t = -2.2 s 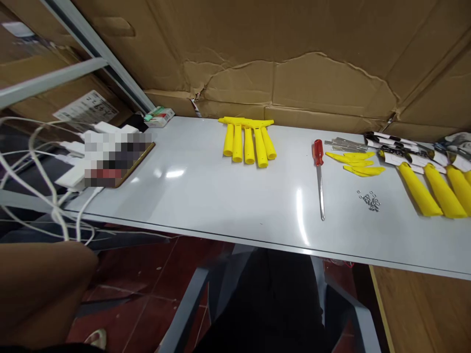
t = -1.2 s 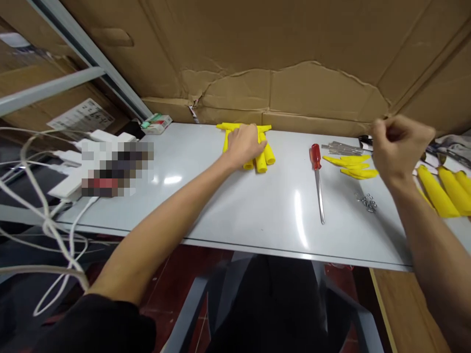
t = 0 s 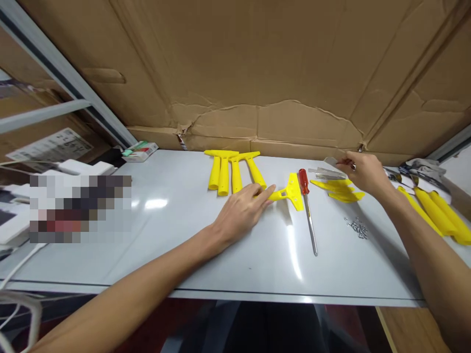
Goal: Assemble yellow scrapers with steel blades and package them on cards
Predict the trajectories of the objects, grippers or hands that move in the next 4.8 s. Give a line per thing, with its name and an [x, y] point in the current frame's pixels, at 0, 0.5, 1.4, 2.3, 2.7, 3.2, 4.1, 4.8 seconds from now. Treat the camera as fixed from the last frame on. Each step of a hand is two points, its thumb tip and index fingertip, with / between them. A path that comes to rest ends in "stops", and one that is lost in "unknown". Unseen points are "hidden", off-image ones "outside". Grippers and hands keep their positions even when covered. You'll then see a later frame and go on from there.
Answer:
yellow scraper handle: [269, 196] [267, 197] [257, 210] [252, 213] [252, 214] [250, 216] [248, 216] [246, 218]
steel scraper blade: [333, 163] [336, 163] [296, 201] [297, 209] [296, 211] [292, 211] [287, 206] [285, 206]
left hand: [270, 201]/[274, 188] [274, 201]/[279, 197] [285, 210]/[284, 200] [282, 206]/[275, 210] [289, 216]/[282, 209] [288, 217]/[274, 217] [285, 209]/[266, 215] [285, 206]/[265, 220]
right hand: [337, 167]/[337, 166] [335, 168]/[336, 169] [293, 199]/[297, 199] [292, 209]/[300, 213] [292, 211]/[297, 215] [290, 210]/[299, 218] [285, 218]/[292, 225] [286, 217]/[290, 225]

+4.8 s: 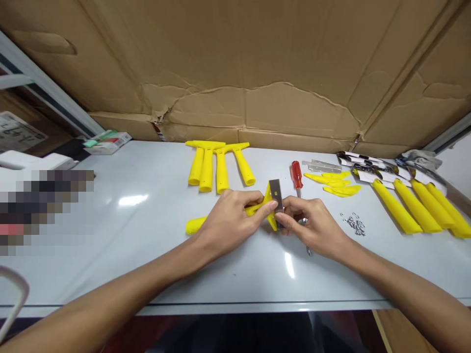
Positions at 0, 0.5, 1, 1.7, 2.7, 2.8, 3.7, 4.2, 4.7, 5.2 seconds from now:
yellow scraper handle: [235, 216] [237, 214] [233, 218] [232, 233] [233, 241] [234, 241] [236, 238] [231, 238] [230, 240] [230, 243]
steel scraper blade: [277, 202] [278, 203] [275, 207] [273, 206] [306, 196] [298, 203] [280, 211] [272, 201] [272, 202] [275, 206]
left hand: [276, 202]/[253, 219] [278, 203]/[269, 211] [279, 204]/[269, 212] [282, 204]/[270, 206] [280, 210]/[275, 214] [282, 214]/[277, 215] [286, 212]/[279, 219] [280, 196]/[271, 209] [276, 197]/[272, 210] [283, 208]/[275, 214]
right hand: [277, 215]/[283, 223] [278, 217]/[281, 226] [275, 222]/[280, 231] [279, 221]/[269, 198] [312, 183]/[305, 184] [300, 195]/[296, 186] [280, 214]/[278, 217] [278, 216]/[269, 213] [278, 219]/[272, 216] [275, 224]/[279, 229]

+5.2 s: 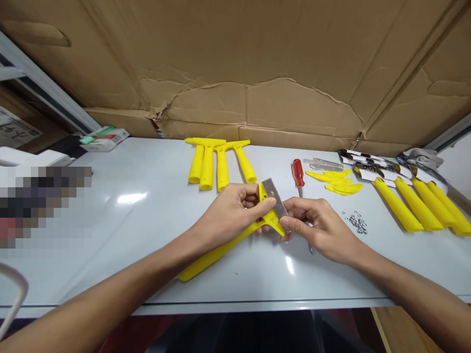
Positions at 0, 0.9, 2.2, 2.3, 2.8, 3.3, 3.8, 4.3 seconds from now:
yellow scraper handle: [232, 242] [220, 222] [234, 226] [233, 225] [239, 222] [243, 222] [237, 224] [239, 217]
steel scraper blade: [277, 205] [262, 190] [274, 203] [275, 202] [283, 207] [288, 210] [283, 209] [282, 198]
yellow clamp plate: hidden [325, 160] [281, 216] [279, 216] [275, 212] [279, 212] [275, 211] [274, 198]
left hand: [286, 207]/[277, 213] [267, 195]/[263, 199] [272, 217]/[280, 216] [271, 221]/[284, 215] [281, 222]/[268, 226] [285, 221]/[275, 226] [280, 219]/[267, 227] [277, 208]/[260, 207]
right hand: [277, 223]/[281, 228] [328, 163]/[322, 152] [279, 212]/[273, 188] [277, 213]/[273, 196] [275, 212]/[285, 217] [275, 214]/[284, 213] [352, 205]/[352, 204] [356, 212]/[353, 215]

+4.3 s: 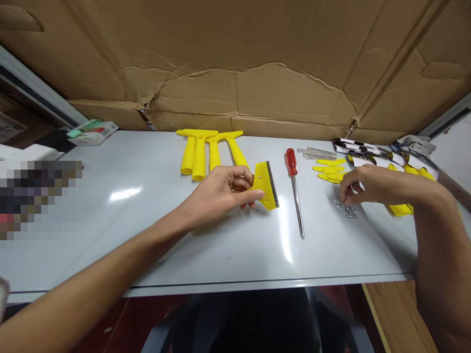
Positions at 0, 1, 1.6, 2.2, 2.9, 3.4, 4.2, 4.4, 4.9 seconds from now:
yellow scraper handle: [230, 204] [228, 198] [225, 199] [226, 200] [221, 193] [225, 205] [230, 205] [228, 213] [230, 210]
steel scraper blade: [272, 184] [286, 212] [287, 218] [288, 217] [282, 188] [259, 159] [275, 182] [270, 181] [269, 181]
yellow clamp plate: [264, 185] [279, 212] [280, 216] [281, 216] [274, 192] [252, 165] [266, 186] [262, 184] [261, 184]
small metal fastener: hidden [283, 191] [278, 195] [275, 196] [257, 175] [242, 158] [260, 176] [255, 174] [256, 174]
left hand: [267, 194]/[250, 194] [270, 223]/[272, 218] [270, 224]/[273, 220] [271, 222]/[270, 221] [257, 197]/[269, 196] [265, 175]/[255, 170] [272, 198]/[259, 194] [270, 192]/[259, 191] [266, 194]/[256, 190]
right hand: [347, 199]/[345, 201] [288, 194]/[287, 194] [282, 194]/[281, 195] [289, 203]/[276, 200] [318, 184]/[307, 167] [344, 204]/[346, 206] [313, 187]/[314, 187] [334, 191]/[330, 193] [337, 198]/[332, 199]

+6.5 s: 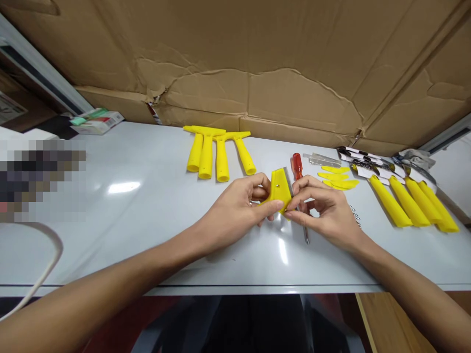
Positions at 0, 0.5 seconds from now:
right hand: [285, 218]/[288, 210] [284, 217]/[296, 198]

